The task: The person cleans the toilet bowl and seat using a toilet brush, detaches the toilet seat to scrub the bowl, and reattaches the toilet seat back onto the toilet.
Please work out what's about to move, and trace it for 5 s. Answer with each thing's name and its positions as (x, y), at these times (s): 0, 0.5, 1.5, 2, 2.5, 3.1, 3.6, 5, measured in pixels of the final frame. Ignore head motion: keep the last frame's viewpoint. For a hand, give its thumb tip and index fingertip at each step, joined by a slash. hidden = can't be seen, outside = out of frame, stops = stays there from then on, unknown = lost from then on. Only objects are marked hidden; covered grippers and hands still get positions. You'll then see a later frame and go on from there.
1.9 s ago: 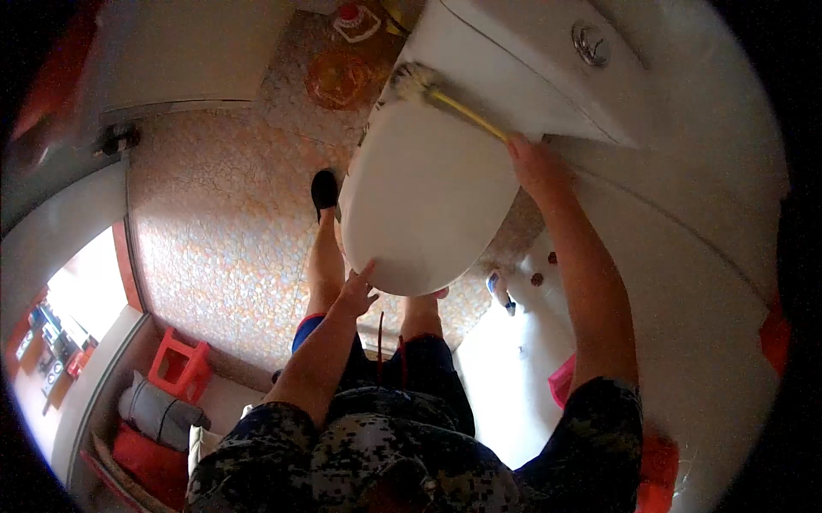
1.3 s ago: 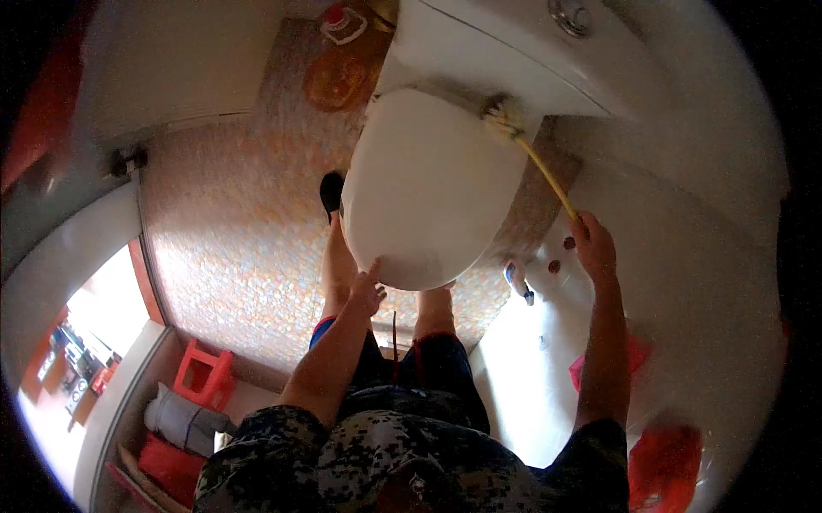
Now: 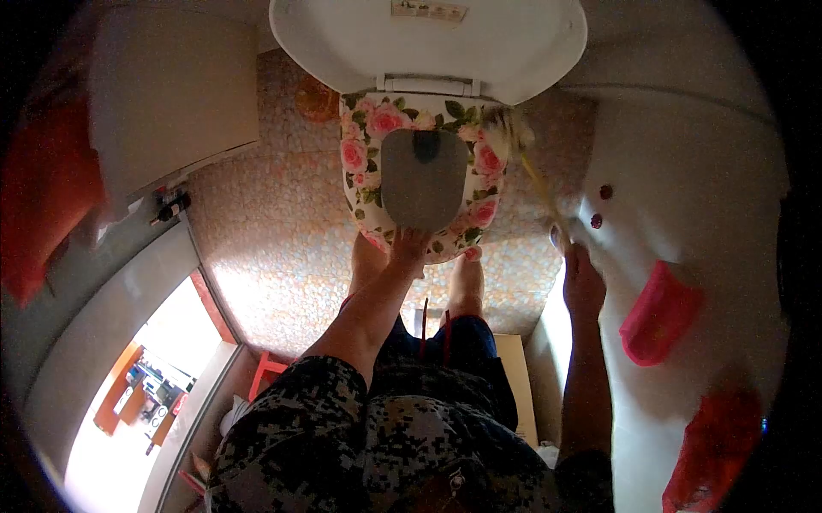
yellow-handled toilet brush: (536, 180) (538, 144) (401, 197) (413, 215) (442, 188) (456, 240) (395, 188) (428, 166)
white toilet seat with lid and floral cover: (424, 160) (424, 172) hidden hidden hidden hidden hidden (427, 45)
left hand: (420, 258)/(424, 232) (402, 281)/(418, 260) unknown
right hand: (567, 252)/(573, 244) (578, 200)/(581, 189) (390, 233)/(401, 220) (400, 260)/(406, 251) (430, 215)/(435, 210) (440, 274)/(440, 268) (399, 235)/(409, 223) (409, 196)/(412, 193)

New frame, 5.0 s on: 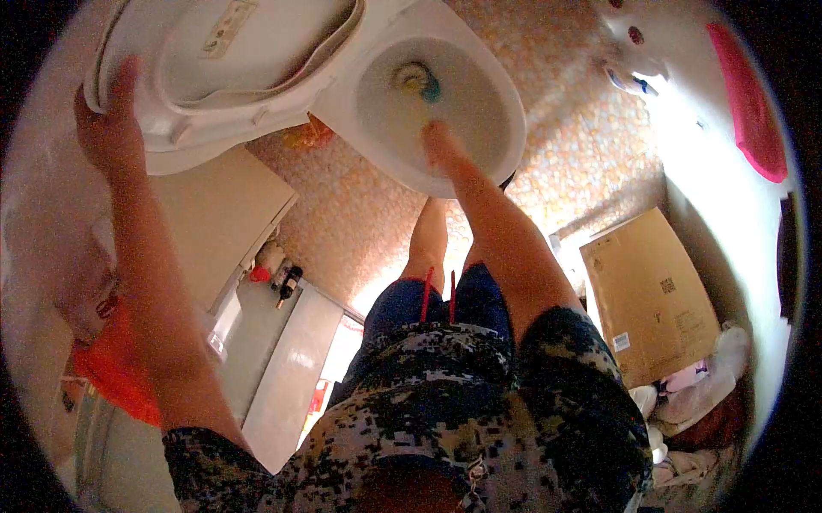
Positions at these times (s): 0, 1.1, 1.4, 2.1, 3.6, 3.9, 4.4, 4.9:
yellow-handled toilet brush: (421, 105) (477, 89) hidden hidden (416, 59) (423, 68) (415, 102) (334, 108)
white toilet seat with lid and floral cover: (238, 51) (292, 63) (331, 103) (354, 131) (323, 268) (339, 267) (390, 293) (358, 290)
left hand: (133, 59)/(94, 74) (193, 58)/(161, 53) (290, 67)/(254, 42) (280, 140)/(245, 128) (323, 353)/(319, 333) (359, 358)/(345, 340) (405, 376)/(400, 352) (387, 369)/(380, 341)
right hand: (427, 145)/(432, 139) (496, 114)/(481, 94) (486, 149)/(488, 123) (476, 141)/(478, 138) (450, 115)/(468, 123) (462, 119)/(482, 144) (485, 124)/(464, 94) (374, 115)/(388, 102)

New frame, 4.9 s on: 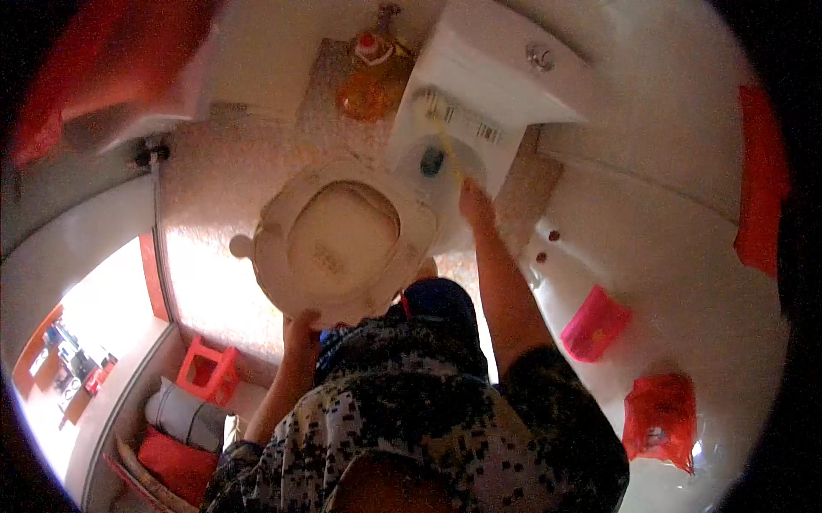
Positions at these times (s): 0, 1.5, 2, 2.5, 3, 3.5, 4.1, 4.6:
yellow-handled toilet brush: (446, 144) (464, 164) (458, 162) (483, 155) (503, 188) (503, 174) (458, 157) (467, 129)
white toilet seat with lid and floral cover: (343, 239) (337, 223) (344, 219) (348, 214) (353, 214) (358, 213) (354, 212) (351, 208)
left hand: (315, 315)/(306, 289) (305, 300)/(298, 276) (306, 295)/(299, 273) (309, 290)/(301, 264) (313, 292)/(302, 263) (318, 296)/(308, 264) (316, 288)/(310, 263) (309, 286)/(299, 259)
right hand: (461, 176)/(463, 176) (464, 217)/(469, 206) (469, 204)/(475, 190) (482, 205)/(490, 187) (503, 219)/(506, 208) (497, 217)/(498, 210) (451, 183)/(448, 183) (503, 179)/(505, 173)

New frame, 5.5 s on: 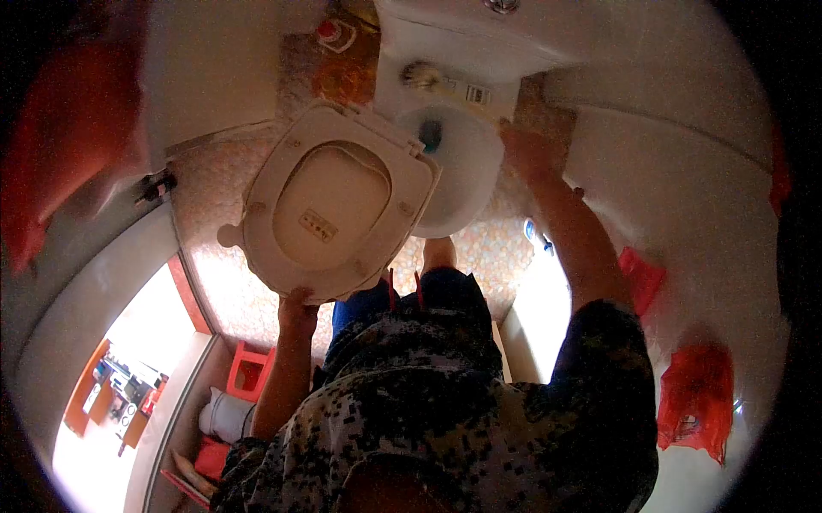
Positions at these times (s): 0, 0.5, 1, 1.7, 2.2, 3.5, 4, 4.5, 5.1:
yellow-handled toilet brush: (462, 100) (493, 125) (504, 174) (439, 145) (446, 173) (427, 183) stops
white toilet seat with lid and floral cover: (335, 201) (336, 201) (337, 203) (337, 191) (348, 190) (346, 215) (347, 212) (439, 179) (434, 167)
left hand: (306, 294)/(295, 266) (307, 291)/(297, 265) (311, 294)/(296, 266) (303, 283)/(290, 259) (295, 271)/(275, 238) (296, 292)/(281, 268) (299, 294)/(276, 263) (419, 278)/(441, 258) (410, 262)/(434, 237)
right hand: (525, 144)/(526, 134) (514, 171)/(520, 159) (523, 217)/(528, 214) (441, 169)/(444, 164) (450, 203)/(457, 190) (456, 102)/(472, 78) (453, 141)/(441, 147) (550, 183)/(522, 155) (503, 199)/(491, 192)

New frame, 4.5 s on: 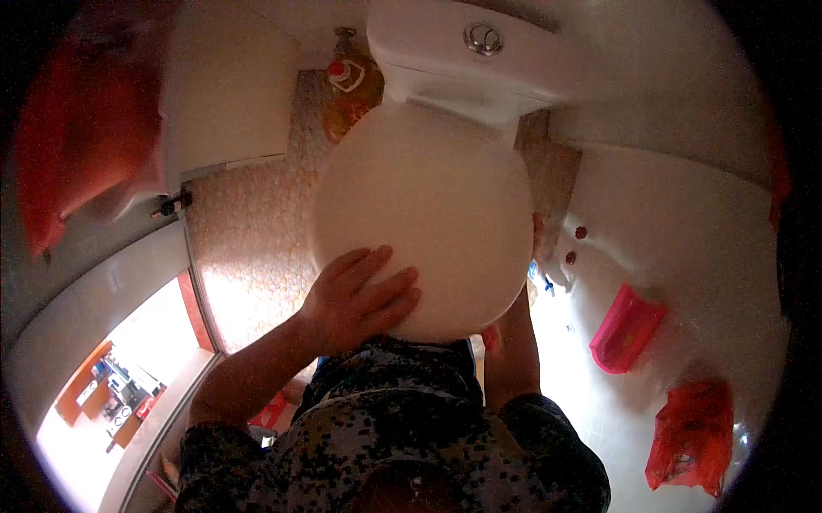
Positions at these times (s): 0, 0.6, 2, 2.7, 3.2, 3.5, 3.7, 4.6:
white toilet seat with lid and floral cover: (424, 221) (426, 208) (433, 211) (451, 197) (475, 125) (468, 111) (499, 126) (516, 104)
left hand: (392, 310)/(410, 293) (399, 297)/(420, 275) (381, 261)/(377, 256) (381, 190)/(401, 190) (380, 137)/(390, 139) (392, 125)/(372, 95) unknown
right hand: (539, 223)/(512, 197) (492, 240)/(483, 233) (468, 264)/(476, 252) (553, 201)/(533, 191) (543, 150)/(558, 140) (532, 146)/(547, 136) (545, 154)/(553, 148) (545, 160)/(547, 152)

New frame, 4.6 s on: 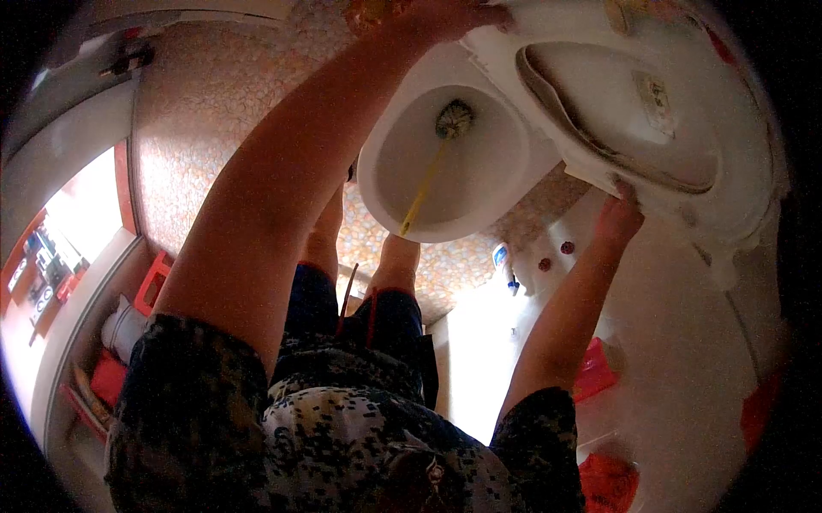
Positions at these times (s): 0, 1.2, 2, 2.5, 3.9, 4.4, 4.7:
white toilet seat with lid and floral cover: (616, 113) (625, 125) (624, 128) (629, 133) (633, 118) (626, 96) (636, 108)
right hand: (611, 191)/(617, 184) (560, 137)/(574, 139) (562, 129)/(572, 132) (563, 133)/(571, 136) (562, 128)/(571, 130) (570, 125)/(578, 127) (562, 130)/(570, 131)

